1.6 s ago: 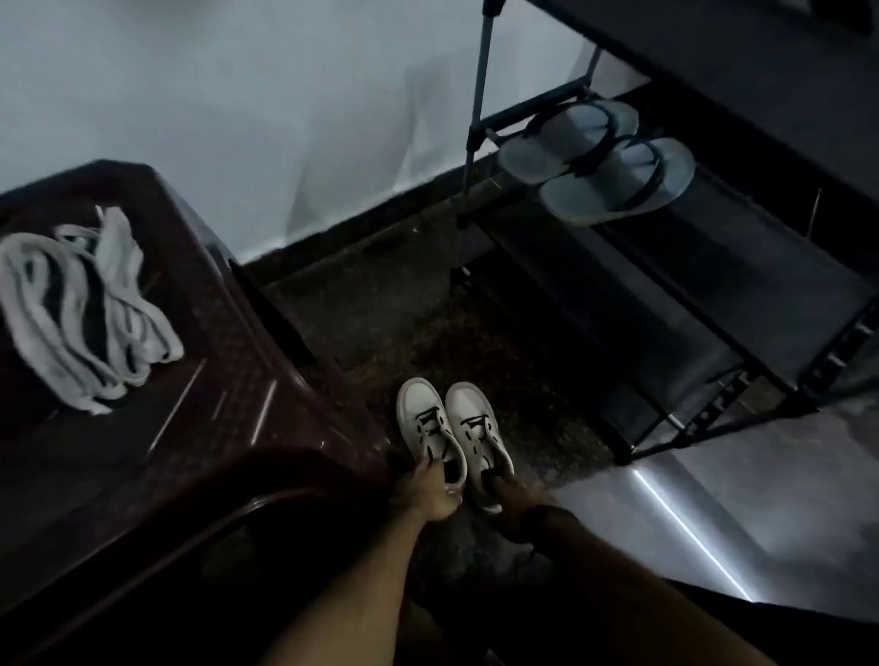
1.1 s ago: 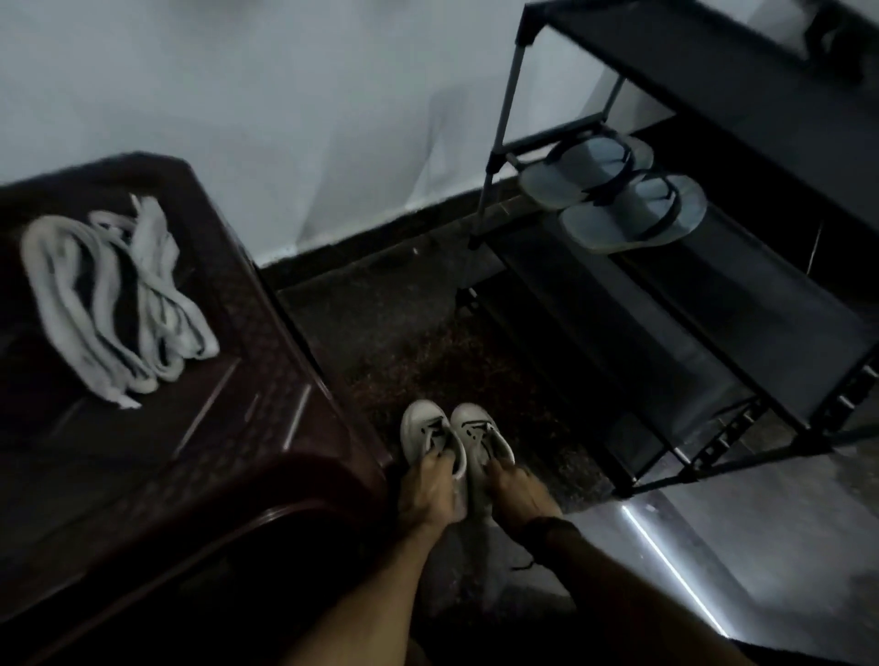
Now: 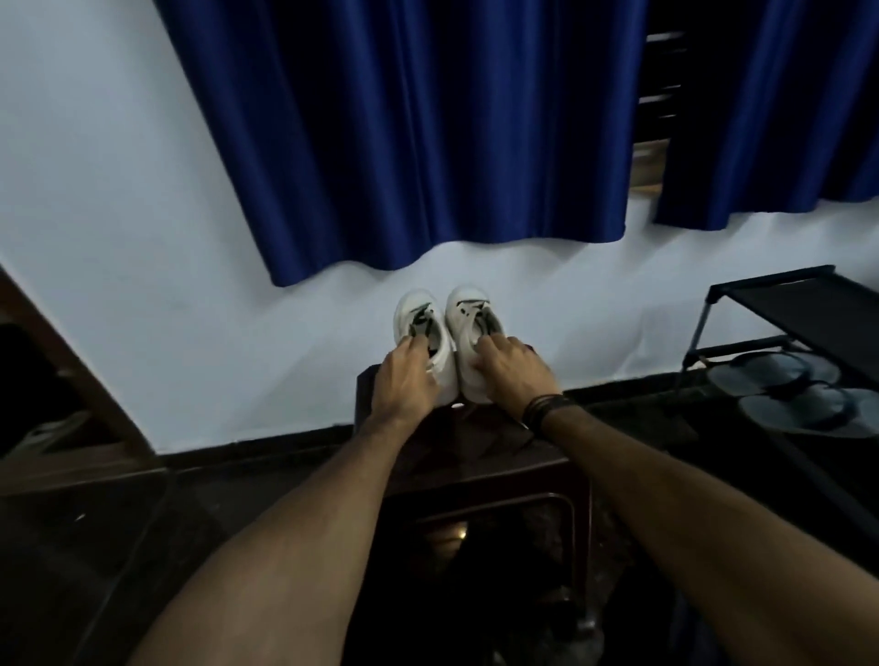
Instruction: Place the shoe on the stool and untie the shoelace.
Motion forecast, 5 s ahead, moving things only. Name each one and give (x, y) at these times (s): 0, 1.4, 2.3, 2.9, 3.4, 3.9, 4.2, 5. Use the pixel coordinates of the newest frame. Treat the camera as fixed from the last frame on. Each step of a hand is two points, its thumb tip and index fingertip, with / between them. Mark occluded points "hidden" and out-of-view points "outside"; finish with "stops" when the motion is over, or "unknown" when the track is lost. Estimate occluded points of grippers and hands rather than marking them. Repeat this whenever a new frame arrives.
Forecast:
white sneaker: (426, 345) (409, 421) stops
white sneaker: (475, 343) (461, 419) (465, 415) stops
black shoelace: (474, 312) (458, 384) (457, 392) (456, 391) (459, 377) (465, 370) (455, 383) (456, 359)
left hand: (426, 370)/(425, 355) (446, 391)/(441, 391) (440, 394)/(444, 401) (440, 395)/(440, 401) (439, 391)/(439, 401) (440, 390)/(438, 397) (437, 394)/(438, 401) (437, 397)/(438, 397)
right hand: (478, 361)/(483, 352) (468, 393)/(473, 385) (454, 377)/(460, 380) (455, 379)/(465, 384) (457, 384)/(452, 365) (485, 361)/(478, 356) (456, 375)/(450, 366) (470, 335)/(460, 327)

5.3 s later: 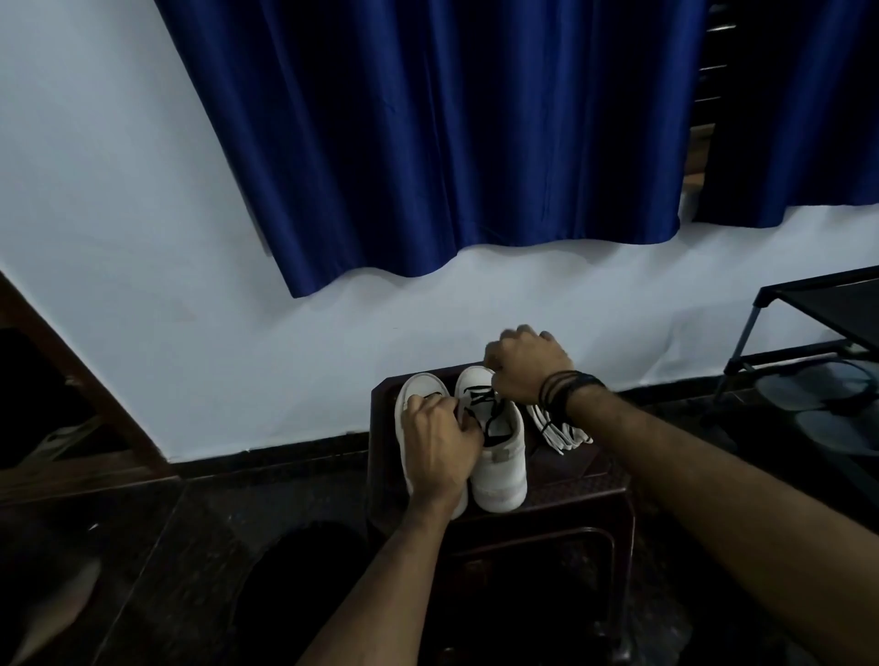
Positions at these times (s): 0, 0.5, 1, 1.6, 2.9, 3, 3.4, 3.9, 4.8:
black shoelace: (483, 398) (484, 412) (494, 377) (480, 403) (479, 394) stops
left hand: (464, 419)/(462, 426) (461, 424)/(463, 428) (467, 421)/(462, 415) (460, 425)/(461, 425) (460, 412)/(462, 415) (461, 411)/(464, 415) (459, 400)/(463, 417) (469, 409)/(464, 422) (452, 401)/(461, 405)
right hand: (498, 372)/(486, 358) (495, 399)/(495, 399) (541, 326)/(531, 319) (474, 401)/(482, 400) (493, 390)/(493, 387) (495, 389)/(494, 385) (491, 386)/(493, 384) (487, 394)/(493, 386) (488, 391)/(487, 388)

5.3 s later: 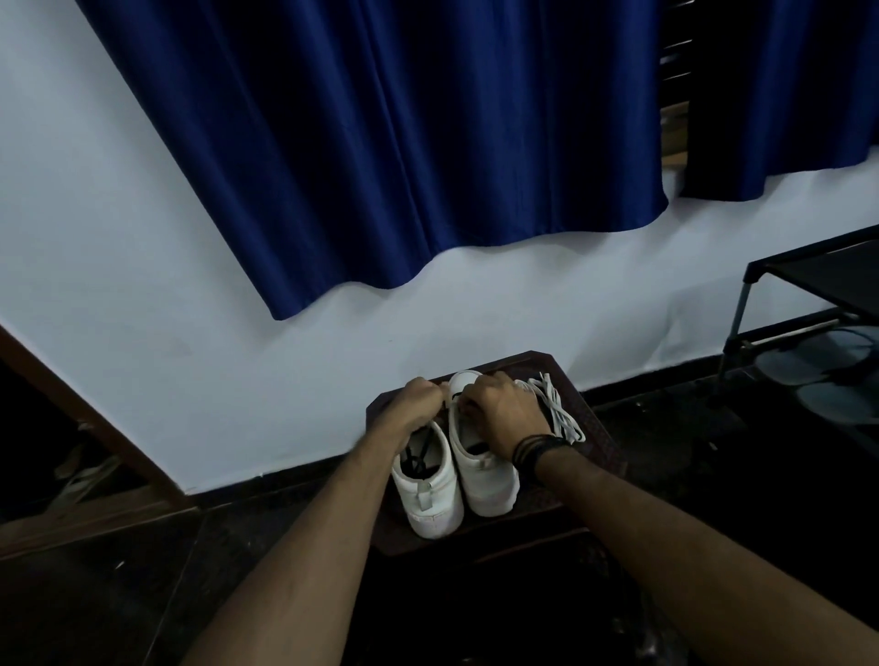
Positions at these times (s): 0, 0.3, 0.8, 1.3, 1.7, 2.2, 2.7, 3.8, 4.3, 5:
black shoelace: (460, 400) (471, 399) (489, 407) (484, 403) (483, 402) (485, 408) (486, 401) (494, 407) (459, 389) (482, 400)
left hand: (452, 390)/(450, 406) (444, 403)/(454, 402) (480, 389)/(493, 398) (470, 404)/(472, 413) (476, 406)/(479, 415) (478, 394)/(485, 402) (465, 383)/(463, 399) (478, 398)/(472, 418) (405, 368)/(415, 359) (483, 398)/(480, 412)
right hand: (468, 402)/(466, 397) (499, 390)/(495, 379) (494, 395)/(517, 421) (492, 408)/(493, 412) (504, 404)/(497, 411) (504, 405)/(503, 415) (515, 408)/(507, 415) (503, 404)/(496, 408) (503, 407)/(496, 401) (481, 394)/(500, 400)

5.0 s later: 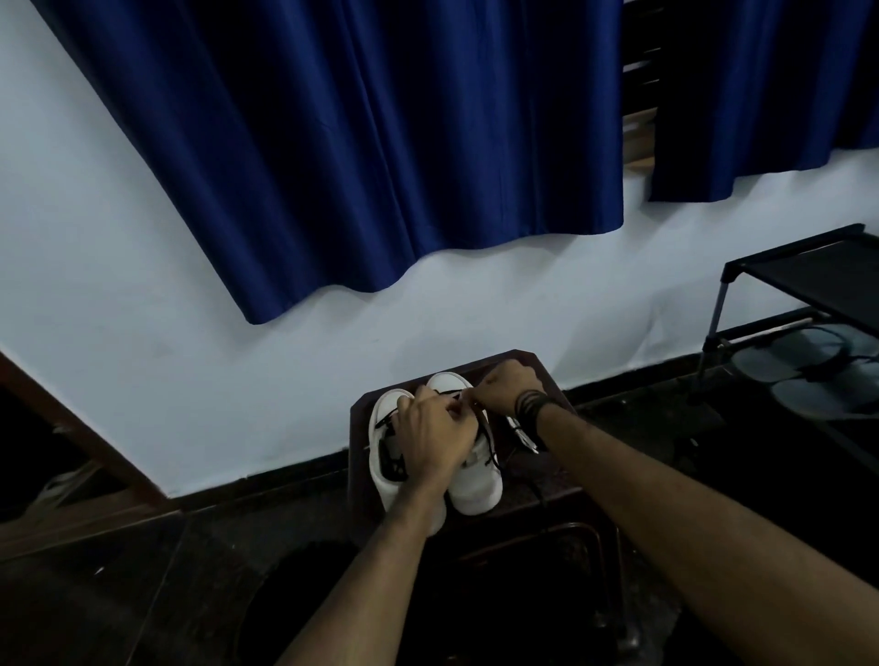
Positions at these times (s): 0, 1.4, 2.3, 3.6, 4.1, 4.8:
black shoelace: (464, 400) (484, 397) (461, 398) (423, 402) (450, 399) (438, 403)
left hand: (464, 398)/(462, 411) (474, 403)/(464, 410) (440, 399)/(455, 399) (362, 355)/(371, 353) (425, 421)/(423, 409) (424, 425)/(427, 416)
right hand: (463, 394)/(482, 399) (499, 364)/(496, 344) (466, 413)/(482, 395) (471, 406)/(486, 401) (482, 401)/(482, 388) (440, 397)/(441, 398)

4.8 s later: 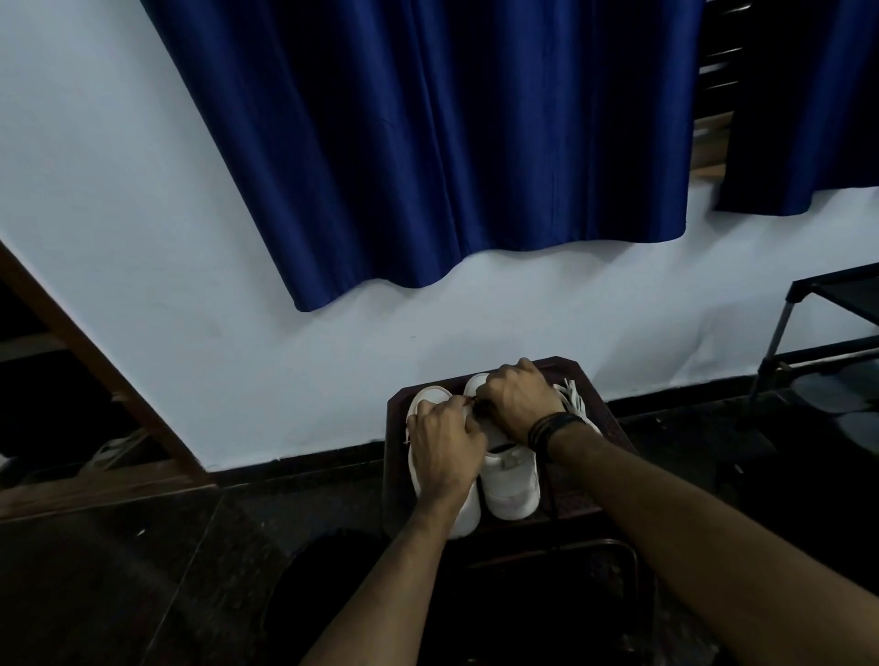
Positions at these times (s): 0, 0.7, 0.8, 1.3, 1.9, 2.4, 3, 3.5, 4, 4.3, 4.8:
black shoelace: (479, 404) (488, 388) (494, 380) (512, 426) (496, 429) (494, 427) (510, 432) stops
left hand: (465, 424)/(468, 415) (467, 429)/(475, 410) (466, 427)/(476, 406) (469, 425)/(480, 425) (468, 426)/(459, 395) (468, 422)/(463, 400) (481, 417)/(467, 406) (486, 408)/(469, 411) (475, 423)/(466, 414) stops
right hand: (482, 398)/(481, 398) (482, 353)/(513, 370) (499, 318)/(536, 351) (523, 395)/(535, 403) (481, 398)/(484, 393) (480, 392)/(479, 383) (479, 399)/(463, 400) (482, 400)/(469, 403) (481, 394)/(492, 383) (487, 388)/(462, 384) (488, 394)/(474, 401)

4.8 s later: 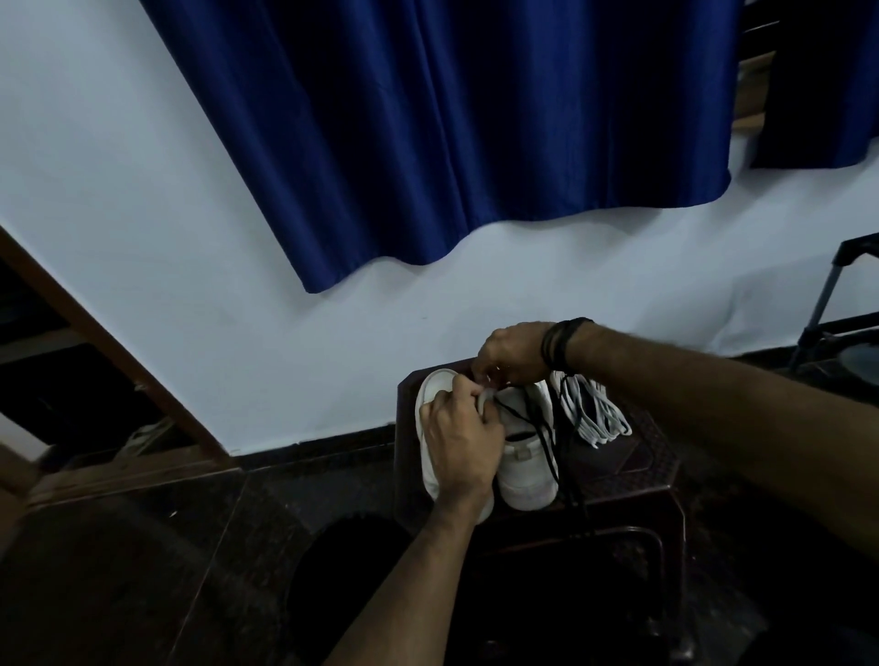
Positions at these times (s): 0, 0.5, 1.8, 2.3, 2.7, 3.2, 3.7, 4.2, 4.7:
black shoelace: (526, 415) (523, 410) (516, 396) (501, 369) (505, 362) (510, 385) (450, 352) (507, 384) (512, 380)
left hand: (490, 405)/(481, 402) (493, 398)/(481, 401) (488, 400)/(479, 400) (488, 407)/(478, 400) (486, 406)/(477, 397) (486, 388)/(491, 381) (374, 295)/(390, 289) (431, 372)/(417, 364) (484, 402)/(487, 411)
right hand: (500, 377)/(485, 384) (507, 364)/(499, 368) (488, 342)/(485, 349) (504, 313)/(505, 321) (527, 295)/(521, 309) (514, 362)/(512, 373) (496, 422)/(532, 355) (495, 427)/(530, 385) (506, 422)/(530, 395)

